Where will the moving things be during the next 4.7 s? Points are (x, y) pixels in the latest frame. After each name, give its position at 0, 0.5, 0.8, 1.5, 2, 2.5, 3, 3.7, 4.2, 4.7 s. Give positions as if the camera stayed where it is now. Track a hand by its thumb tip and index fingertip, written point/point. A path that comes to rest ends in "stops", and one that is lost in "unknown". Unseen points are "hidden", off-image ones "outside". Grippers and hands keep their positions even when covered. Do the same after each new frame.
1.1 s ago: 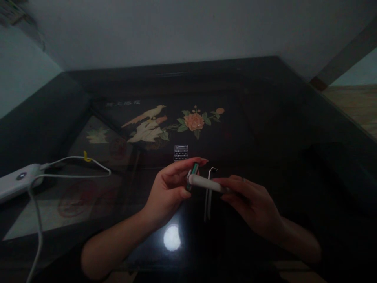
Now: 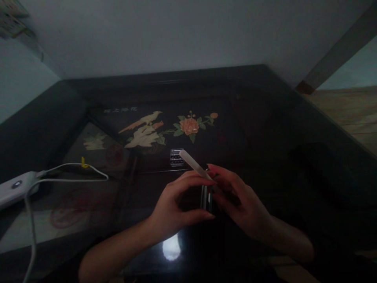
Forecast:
white toothbrush: (204, 174) (204, 183) (204, 187) (194, 179) (190, 183) (191, 183) (191, 174) (202, 181) (197, 176) (208, 172)
razor cartridge with green strip: (204, 197) (208, 193) (213, 193) (208, 195) (213, 200) (214, 199) (220, 185) (231, 172) (229, 169) (234, 169)
left hand: (215, 219)/(215, 185) (218, 216)/(215, 183) (219, 214)/(217, 184) (209, 197)/(210, 190) (208, 200)/(212, 192) (208, 198)/(213, 191) (190, 184)/(208, 179) (201, 187)/(210, 175) (197, 182)/(204, 163) (197, 190)/(209, 169)
right hand: (215, 195)/(208, 168) (217, 202)/(206, 201) (220, 206)/(209, 205) (213, 202)/(210, 193) (218, 202)/(199, 195) (217, 206)/(201, 194) (227, 190)/(209, 182) (240, 180)/(221, 165) (236, 176)/(221, 162) (238, 176)/(223, 159)

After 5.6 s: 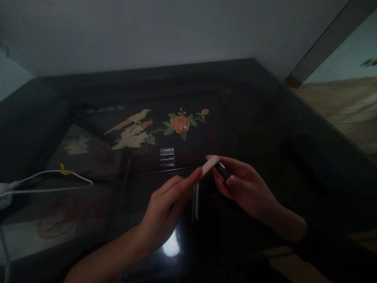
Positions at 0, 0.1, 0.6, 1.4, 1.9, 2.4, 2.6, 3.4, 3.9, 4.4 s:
white toothbrush: (202, 172) (205, 178) (205, 176) (211, 182) (210, 182) (208, 180) (208, 179) (208, 179) (210, 180) (208, 177)
razor cartridge with green strip: (222, 171) (222, 171) (223, 171) (219, 166) (219, 165) (221, 163) (222, 163) (223, 163) (222, 164) (221, 167)
left hand: (188, 193)/(203, 171) (188, 193)/(203, 171) (189, 194)/(204, 172) (191, 198)/(208, 177) stops

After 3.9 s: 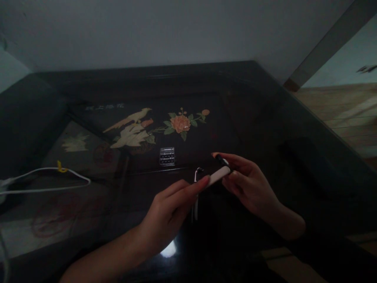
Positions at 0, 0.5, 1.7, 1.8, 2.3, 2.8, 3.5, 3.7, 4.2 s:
white toothbrush: (211, 180) (209, 176) (209, 178) (207, 177) (206, 173) (203, 170) (207, 178) stops
razor cartridge with green strip: (224, 164) (223, 167) (226, 173) stops
left hand: (191, 195)/(208, 176) (193, 196)/(208, 175) (192, 198)/(208, 177) (192, 197)/(207, 175) (190, 195)/(205, 173) (190, 193)/(202, 170) stops
right hand: (222, 172)/(215, 155) (223, 174)/(212, 158) (228, 182)/(213, 160) (228, 183)/(213, 161) (226, 183)/(212, 161) (226, 182)/(214, 161) (229, 183)/(211, 163) (228, 182)/(211, 162) (226, 181)/(211, 161)

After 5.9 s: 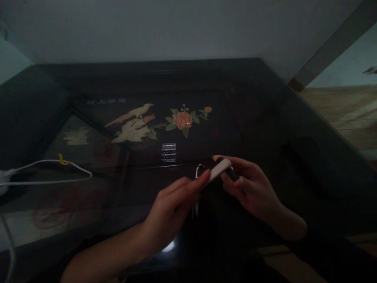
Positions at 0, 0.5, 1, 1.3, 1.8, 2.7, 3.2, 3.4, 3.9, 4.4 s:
white toothbrush: (211, 175) (211, 174) (220, 188) (220, 187) (218, 184) (211, 175) (213, 176) (221, 187) (208, 172) (212, 179)
left hand: (195, 195)/(211, 171) (196, 196)/(211, 173) (198, 200)/(216, 178) (198, 200)/(217, 178) (197, 199)/(215, 176) (194, 194)/(209, 170) (195, 195)/(211, 172) (198, 201)/(216, 179) (193, 195)/(209, 170) (194, 198)/(210, 173)

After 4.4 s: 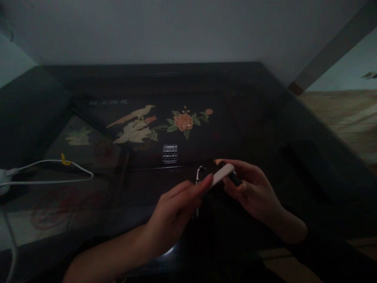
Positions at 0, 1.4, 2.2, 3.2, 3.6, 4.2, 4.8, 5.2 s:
white toothbrush: (214, 180) (180, 171) (185, 190) (175, 185) (177, 185) (176, 182) (178, 172) (181, 175)
razor cartridge with green strip: (232, 175) (229, 166) (205, 196) (200, 188) (201, 186) (203, 185) (281, 167) (277, 168)
left hand: (196, 199)/(212, 174) (190, 173)/(188, 177) (198, 199)/(203, 192) (199, 190)/(200, 184) (200, 189)/(201, 182) (201, 189)/(198, 172) (186, 169)/(192, 165) (192, 172)/(196, 165)
right hand: (232, 186)/(221, 162) (233, 178)/(216, 155) (202, 197)/(196, 196) (199, 201)/(201, 191) (206, 191)/(205, 187) (211, 189)/(205, 184) (291, 171)/(281, 168) (293, 172)/(279, 166)

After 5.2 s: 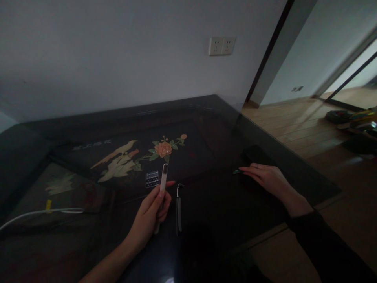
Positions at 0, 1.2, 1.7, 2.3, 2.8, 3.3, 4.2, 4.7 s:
white toothbrush: (161, 195) (166, 201) (165, 208) stops
razor cartridge with green strip: (237, 171) (236, 172) (237, 172) (237, 173) (221, 177) (206, 178) hidden hidden
clear plastic razor cover: (152, 179) (152, 179) (152, 179) (152, 179) (152, 179) (150, 179) (177, 187) (177, 189)
left hand: (167, 189)/(173, 184) (174, 193)/(179, 188) (171, 199)/(169, 203) (167, 199)/(166, 194) (148, 175)/(148, 173) (153, 185)/(153, 173) (174, 191)/(176, 175) (183, 204)/(177, 183)
right hand: (246, 171)/(239, 169) (239, 173)/(234, 171) (238, 174)/(235, 167) (240, 172)/(236, 169) (223, 177)/(223, 176) (208, 174)/(210, 172) (182, 181)/(180, 186) (182, 183)/(181, 182)

